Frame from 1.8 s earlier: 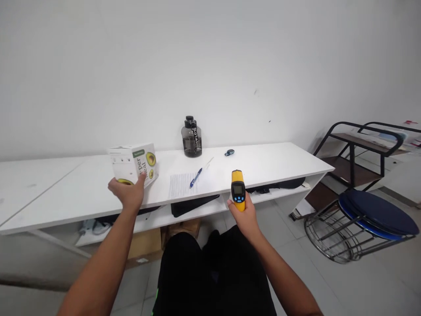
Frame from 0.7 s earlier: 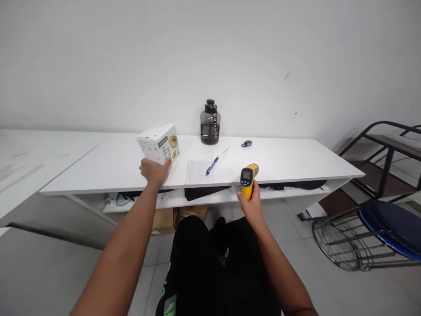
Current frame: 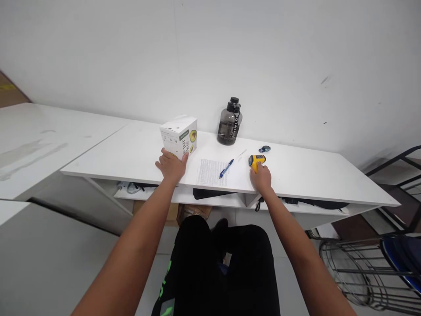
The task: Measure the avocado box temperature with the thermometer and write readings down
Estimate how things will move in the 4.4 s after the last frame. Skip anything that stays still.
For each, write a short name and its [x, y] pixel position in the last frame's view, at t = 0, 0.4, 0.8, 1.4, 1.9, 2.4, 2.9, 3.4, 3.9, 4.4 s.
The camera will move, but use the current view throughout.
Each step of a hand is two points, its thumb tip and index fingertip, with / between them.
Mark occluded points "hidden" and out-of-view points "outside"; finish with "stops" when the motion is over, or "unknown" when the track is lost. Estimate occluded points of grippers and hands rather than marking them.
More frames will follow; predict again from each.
blue pen: [226, 169] [225, 170] [240, 167] stops
right hand: [253, 169]/[258, 163] [234, 167]/[227, 163] [233, 161]/[234, 164] [236, 163]/[234, 171] stops

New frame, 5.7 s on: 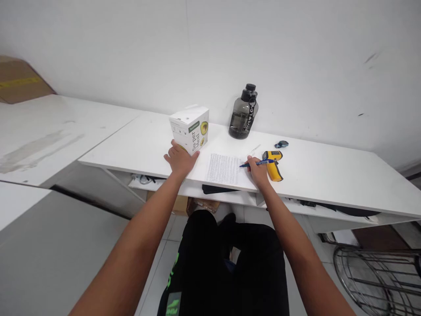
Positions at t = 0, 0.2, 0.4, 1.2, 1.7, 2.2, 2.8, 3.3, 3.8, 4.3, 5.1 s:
right hand: [248, 156]/[246, 166] [248, 155]/[245, 166] [247, 155]/[245, 165] [250, 153]/[245, 164] [250, 153]/[245, 164] [249, 153]/[245, 164] [251, 153]/[245, 163] [250, 154]/[244, 161] [248, 155]/[246, 157] [243, 160]/[244, 157] [245, 159]/[245, 154]

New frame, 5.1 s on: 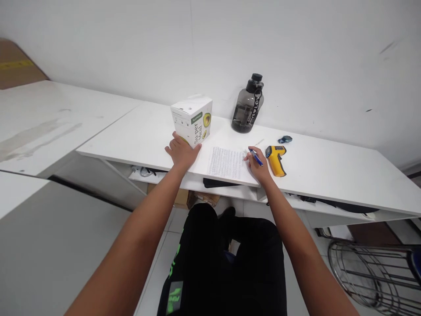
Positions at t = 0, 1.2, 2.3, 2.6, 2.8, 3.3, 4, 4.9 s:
white avocado box: [192, 121] [192, 121] [174, 162] [194, 242] [200, 260] [208, 246] [232, 214] [238, 212]
yellow infrared thermometer: [276, 159] [276, 159] outside hidden hidden hidden [304, 268] [295, 259]
blue pen: [255, 157] [231, 159] stops
left hand: [200, 145]/[173, 133] [198, 144]/[174, 134] [166, 180]/[159, 175] [166, 285]/[164, 252] outside/[158, 269] outside/[157, 257] [209, 256]/[198, 217] [218, 252]/[203, 212]
right hand: [248, 153]/[248, 148] [251, 152]/[253, 144] [290, 284]/[280, 237] outside outside outside outside/[275, 280] outside/[279, 280]

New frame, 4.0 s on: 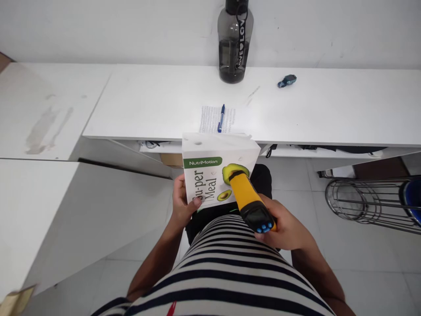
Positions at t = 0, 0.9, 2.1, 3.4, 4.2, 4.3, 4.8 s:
white avocado box: [218, 170] [223, 168] [216, 167] [173, 131] [164, 75] [168, 77] [169, 74]
yellow infrared thermometer: [251, 202] [253, 197] [256, 189] [277, 162] [276, 103] [281, 101] [274, 109]
blue pen: [222, 118] [222, 118] [222, 118] [222, 118] [222, 118] [222, 118] [213, 103]
left hand: [198, 199]/[191, 175] [205, 196]/[194, 171] [201, 187]/[189, 172] [179, 153]/[158, 150] [182, 102]/[159, 95] stops
right hand: [252, 234]/[242, 209] [253, 231]/[246, 209] [250, 212]/[248, 198] [266, 171]/[278, 154] [270, 112]/[283, 102] [259, 109]/[267, 93] [219, 104]/[218, 100]

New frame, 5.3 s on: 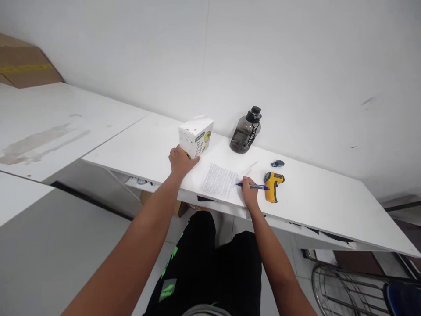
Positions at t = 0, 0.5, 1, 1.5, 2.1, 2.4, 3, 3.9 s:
right hand: [244, 175]/[239, 184] [238, 179]/[239, 188] [239, 179]/[239, 188] [238, 180]/[238, 188] [239, 180]/[241, 188] [240, 180]/[241, 189] [242, 179]/[242, 188] [254, 173]/[248, 171]

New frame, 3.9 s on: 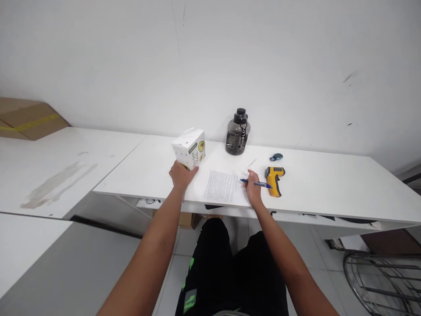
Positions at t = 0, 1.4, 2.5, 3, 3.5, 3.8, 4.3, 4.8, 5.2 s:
white avocado box: [189, 148] [189, 149] [189, 149] [190, 148] [190, 149] [190, 148] [181, 153] [210, 196] [240, 221]
yellow infrared thermometer: [274, 179] [274, 179] [274, 179] [274, 179] [274, 179] [274, 179] [274, 174] [284, 210] [297, 260]
blue pen: [256, 183] [254, 183] [255, 182] [254, 183] [253, 183] [226, 180] [233, 180] stops
left hand: [197, 167]/[182, 161] [197, 167]/[181, 160] [197, 168]/[181, 161] [197, 168]/[181, 161] [197, 168]/[182, 161] [197, 167]/[181, 161] [189, 164]/[179, 162] [203, 216]/[196, 204] [235, 251]/[218, 222]
right hand: [251, 171]/[247, 171] [248, 171]/[246, 171] [249, 171]/[245, 172] [249, 171]/[244, 172] [246, 172]/[240, 180] [237, 182]/[234, 172] [267, 177]/[277, 175] [292, 205]/[275, 207] [310, 287]/[293, 279]

